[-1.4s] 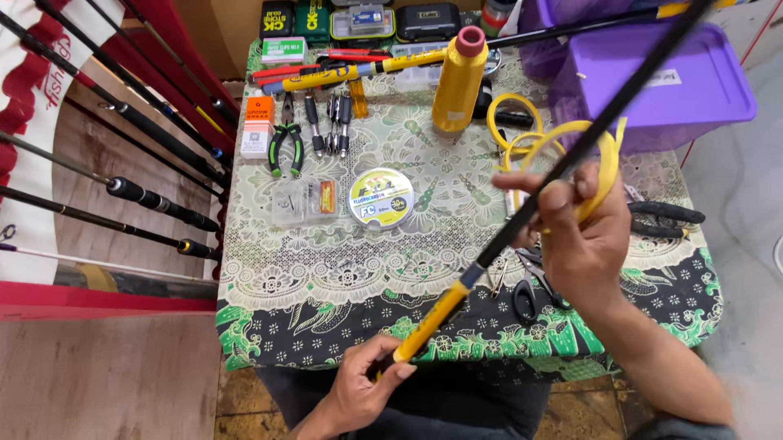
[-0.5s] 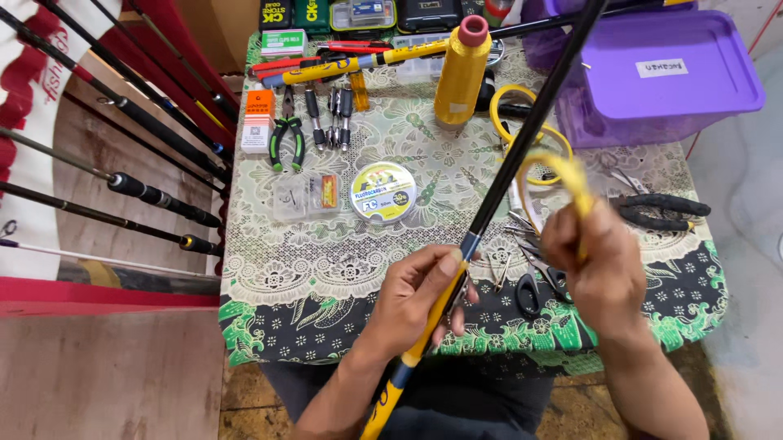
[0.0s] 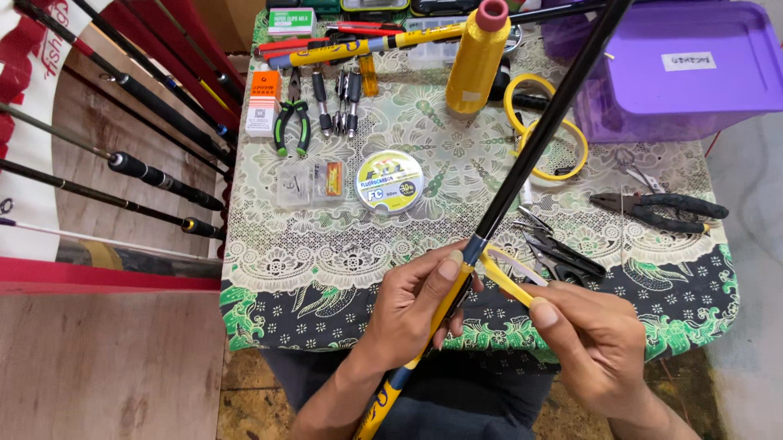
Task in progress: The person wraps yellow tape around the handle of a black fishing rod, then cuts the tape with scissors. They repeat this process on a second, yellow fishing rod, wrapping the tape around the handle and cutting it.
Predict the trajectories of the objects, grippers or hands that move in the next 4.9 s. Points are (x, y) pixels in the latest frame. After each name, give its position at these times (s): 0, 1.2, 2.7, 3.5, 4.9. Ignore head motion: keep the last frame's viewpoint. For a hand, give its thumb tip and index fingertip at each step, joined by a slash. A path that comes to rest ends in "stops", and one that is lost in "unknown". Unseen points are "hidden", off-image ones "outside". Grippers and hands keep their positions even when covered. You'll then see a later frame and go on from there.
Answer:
black and yellow fishing rod: (509, 189) (512, 209) (521, 217) (517, 224) (514, 231)
yellow tape roll: (516, 276) (514, 298) (530, 300) (542, 294) (527, 294)
left hand: (455, 270)/(484, 251) (454, 280)/(478, 316) (469, 290)/(484, 324) (468, 299)/(503, 290) (461, 293)/(498, 311)
right hand: (540, 313)/(512, 294) (524, 311)/(500, 303) (521, 322)/(514, 310) (517, 314)/(538, 333) (503, 315)/(533, 342)

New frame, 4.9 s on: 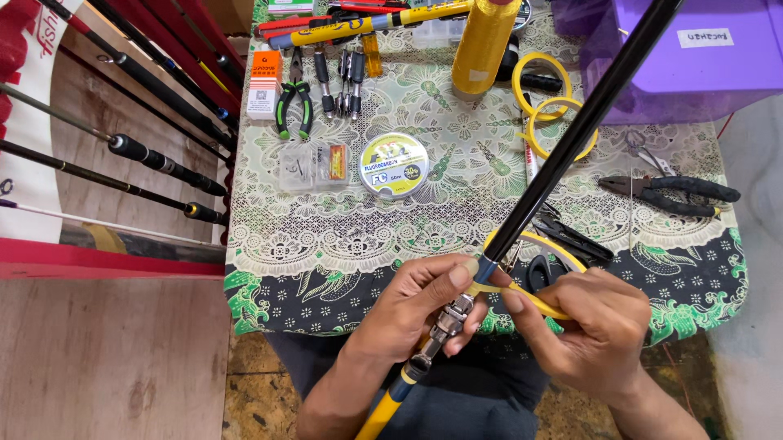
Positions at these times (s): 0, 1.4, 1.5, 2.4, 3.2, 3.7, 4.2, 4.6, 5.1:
black and yellow fishing rod: (525, 210) (514, 215) (513, 216) (507, 220) (512, 224) (512, 231) (511, 232) (516, 232) (523, 226)
yellow tape roll: (537, 275) (536, 278) (536, 279) (532, 284) (527, 291) (524, 298) (523, 301) (525, 296) (518, 281)
left hand: (470, 274)/(507, 292) (462, 282)/(488, 300) (459, 281)/(498, 295) (455, 285)/(495, 294) (459, 295)/(490, 310) (460, 303)/(456, 310) (460, 316)/(459, 313) (483, 320)/(470, 321) (489, 309)/(483, 307)
right hand: (512, 296)/(543, 324) (511, 301)/(536, 329) (509, 302)/(537, 331) (508, 306)/(540, 336) (505, 313)/(532, 341) (499, 326)/(528, 346) (500, 333)/(529, 356) (503, 321)/(531, 346) (505, 304)/(519, 321)

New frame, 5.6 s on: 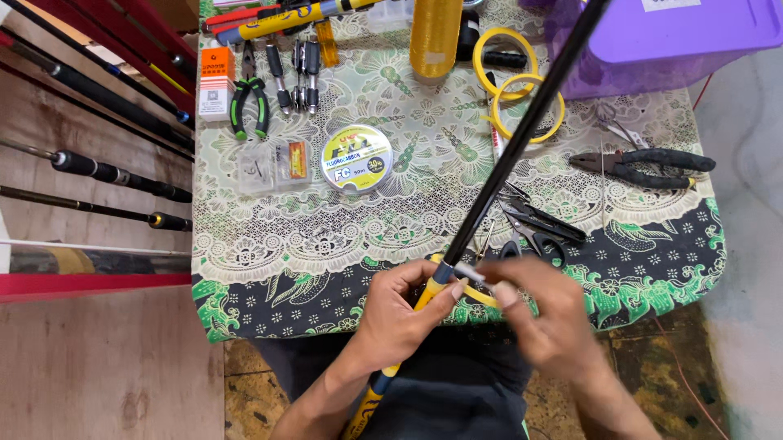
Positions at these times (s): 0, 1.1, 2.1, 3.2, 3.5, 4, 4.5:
black and yellow fishing rod: (477, 214) (483, 210) (458, 204) (501, 215) (505, 218) (508, 223) (501, 227)
yellow tape roll: (471, 281) (482, 293) (463, 288) (542, 179) (547, 169) (559, 173) (556, 175)
slim black scissors: (542, 220) (536, 256) (526, 226) hidden hidden hidden hidden
left hand: (463, 294)/(462, 293) (470, 295)/(468, 292) (455, 290)/(448, 292) (450, 275)/(444, 296) (453, 286)/(472, 302) (473, 297)/(473, 311) (469, 301)/(465, 326)
right hand: (500, 294)/(478, 281) (517, 284)/(541, 263) (506, 273)/(522, 215) (529, 206)/(566, 216) (520, 200)/(567, 202) (513, 204)/(575, 211) (497, 210)/(572, 217)

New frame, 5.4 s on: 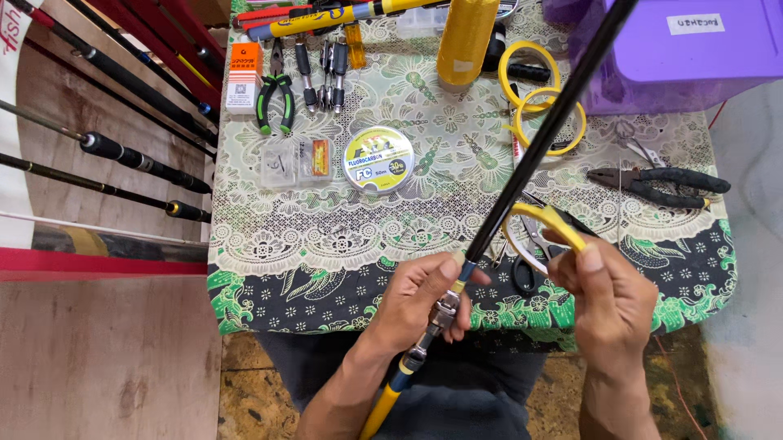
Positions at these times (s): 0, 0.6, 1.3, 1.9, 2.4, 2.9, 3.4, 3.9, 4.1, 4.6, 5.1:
black and yellow fishing rod: (499, 213) (483, 211) (485, 214) (482, 215) (486, 222) (488, 229) (493, 231) (500, 231) (499, 232) (494, 226) (463, 217)
yellow tape roll: (548, 240) (501, 280) (493, 283) (508, 270) (536, 271) (531, 274) (529, 279) (521, 278) (519, 279) (511, 274) (463, 294)
left hand: (458, 267)/(485, 288) (433, 257)/(468, 287) (442, 267)/(471, 291) (448, 268)/(463, 305) (442, 274)/(466, 318) (448, 283)/(469, 320) (454, 288)/(470, 318) (460, 291)/(474, 323) (478, 296)/(478, 321) (486, 294)/(473, 284) (456, 283)/(452, 288)
right hand: (590, 258)/(554, 250) (504, 300)/(501, 278) (494, 299)/(487, 278) (523, 303)/(505, 291) (520, 284)/(519, 289) (515, 292)/(518, 297) (510, 301)/(515, 303) (504, 298)/(510, 300) (505, 299)/(508, 301) (507, 300)/(495, 291) (574, 238)/(583, 217)

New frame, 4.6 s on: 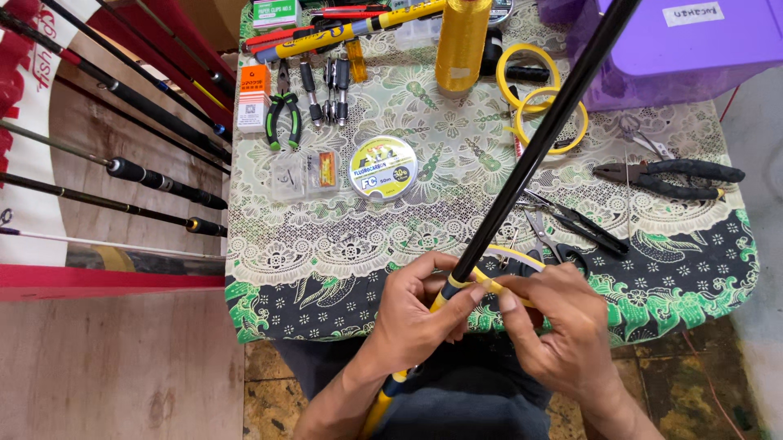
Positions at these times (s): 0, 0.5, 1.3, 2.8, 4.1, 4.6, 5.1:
black and yellow fishing rod: (491, 227) (460, 220) (481, 216) (498, 207) (580, 237) (608, 225) (602, 215)
yellow tape roll: (508, 274) (464, 295) (474, 283) (504, 278) (566, 243) (587, 232) (602, 228)
slim black scissors: (577, 222) (569, 218) (537, 240) (568, 216) stops
left hand: (485, 294)/(473, 285) (456, 285)/(453, 289) (469, 284)/(462, 291) (490, 279)/(482, 284) (508, 251)/(565, 248) (510, 301)/(535, 303) (527, 316)/(513, 336)
right hand: (505, 299)/(494, 291) (577, 237)/(586, 215) (527, 266)/(531, 231) (543, 282)/(497, 270) (548, 292)/(540, 266) (564, 274)/(606, 269) (604, 270)/(598, 268)

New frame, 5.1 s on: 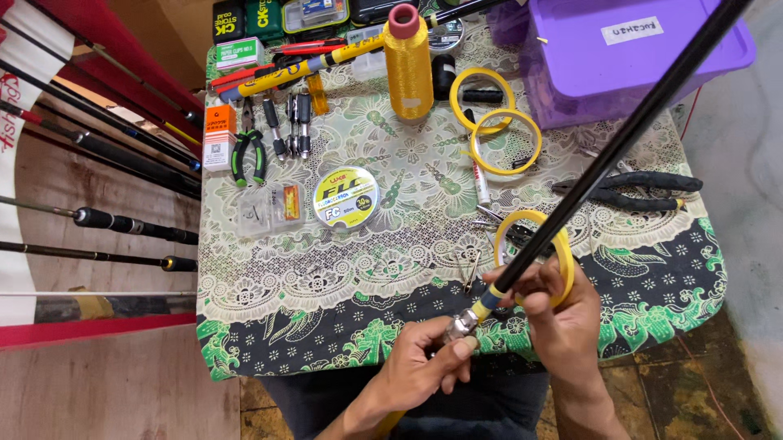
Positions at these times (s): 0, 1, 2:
black and yellow fishing rod: (537, 243) (499, 172) (478, 194)
yellow tape roll: (533, 258) (579, 235) (572, 223)
left hand: (474, 347)/(463, 368) (400, 316)/(388, 307) (372, 344)/(356, 337)
right hand: (532, 304)/(537, 297) (542, 266)/(538, 244) (549, 240)/(544, 249)

